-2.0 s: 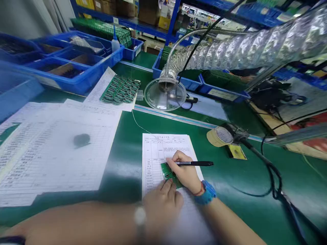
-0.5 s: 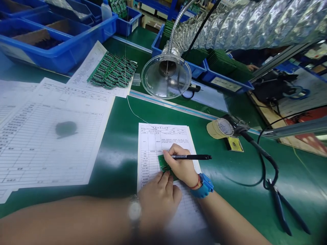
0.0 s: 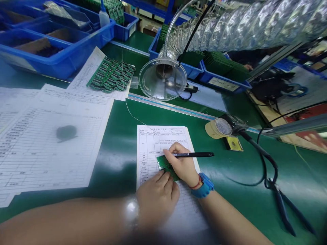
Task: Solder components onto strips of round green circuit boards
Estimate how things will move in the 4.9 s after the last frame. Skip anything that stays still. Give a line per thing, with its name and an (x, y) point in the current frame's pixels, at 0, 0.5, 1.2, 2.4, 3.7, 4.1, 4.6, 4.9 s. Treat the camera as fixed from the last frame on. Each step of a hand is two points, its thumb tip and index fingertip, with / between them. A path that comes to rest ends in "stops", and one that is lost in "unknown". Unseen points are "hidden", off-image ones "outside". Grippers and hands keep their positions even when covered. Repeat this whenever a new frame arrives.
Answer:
black marker pen: (193, 154) (193, 155) (190, 155) (197, 151) (202, 155) (202, 154) (206, 154) (204, 153)
left hand: (171, 193)/(175, 186) (170, 191)/(172, 186) (170, 191)/(171, 187) (173, 187)/(174, 184) stops
right hand: (165, 150)/(171, 158) (166, 150)/(173, 160) (164, 152)/(172, 160) (170, 148)/(177, 158) (176, 149)/(182, 159) (177, 149)/(183, 158) stops

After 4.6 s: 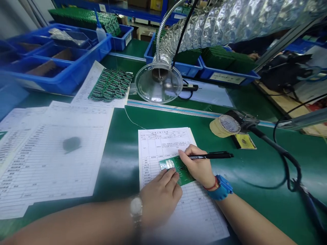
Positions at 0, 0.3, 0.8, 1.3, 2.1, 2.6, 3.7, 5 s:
black marker pen: (209, 156) (208, 156) (206, 157) (209, 156) (209, 155) (207, 155) (210, 154) (214, 162)
right hand: (180, 150)/(188, 161) (179, 151)/(187, 161) (179, 152)/(187, 162) (181, 151)/(188, 161) (182, 150)/(189, 160) (181, 151)/(189, 160) (183, 150)/(191, 159) (184, 157)/(191, 163)

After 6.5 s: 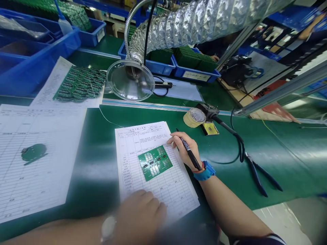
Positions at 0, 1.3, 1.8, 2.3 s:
black marker pen: (190, 152) (168, 166) (164, 166) (164, 166)
left hand: (155, 210)/(161, 212) (84, 199)/(89, 189) (109, 144)/(109, 141) (90, 123)/(89, 120)
right hand: (175, 137)/(171, 137) (162, 180)/(157, 159) (158, 176)/(157, 161) (158, 175)/(157, 161)

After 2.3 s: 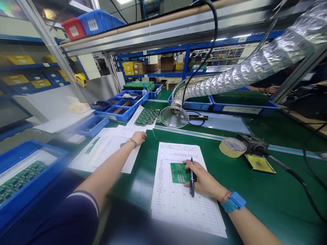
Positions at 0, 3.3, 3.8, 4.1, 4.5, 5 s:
black marker pen: (192, 178) hidden (192, 187) (215, 207) (249, 213) (214, 198)
rectangular green circuit board: (181, 173) hidden (182, 177) (201, 192) (226, 197) (234, 196)
printed paper form: (184, 182) (184, 182) (184, 182) (184, 182) (238, 214) (239, 209)

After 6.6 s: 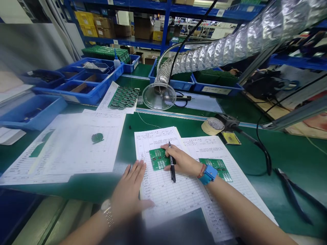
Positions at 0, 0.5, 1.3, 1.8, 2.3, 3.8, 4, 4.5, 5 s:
black marker pen: (172, 163) (180, 158) (170, 145) (170, 145) (170, 145) (170, 145) (170, 144) (177, 140) (181, 142)
left hand: (151, 204)/(146, 163) (167, 181)/(165, 167) (165, 178)/(167, 167) (166, 176)/(167, 167) (166, 175)/(166, 168) (166, 177)/(167, 168) (165, 176)/(167, 167) (164, 174)/(166, 170) (165, 175)/(166, 170)
right hand: (166, 170)/(168, 160) (169, 157)/(173, 153) (151, 145)/(157, 150) (152, 145)/(158, 151) (153, 145)/(158, 151) (154, 144)/(159, 150) (154, 145)/(159, 151) (158, 138)/(162, 145) (161, 142)/(166, 146)

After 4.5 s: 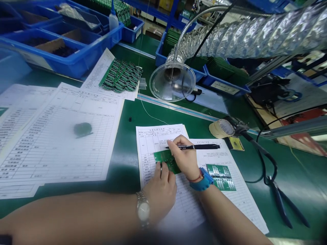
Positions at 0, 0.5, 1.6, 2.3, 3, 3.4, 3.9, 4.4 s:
right hand: (170, 141)/(174, 149) (170, 144)/(176, 149) (173, 145)/(179, 154) (175, 144)/(181, 153) stops

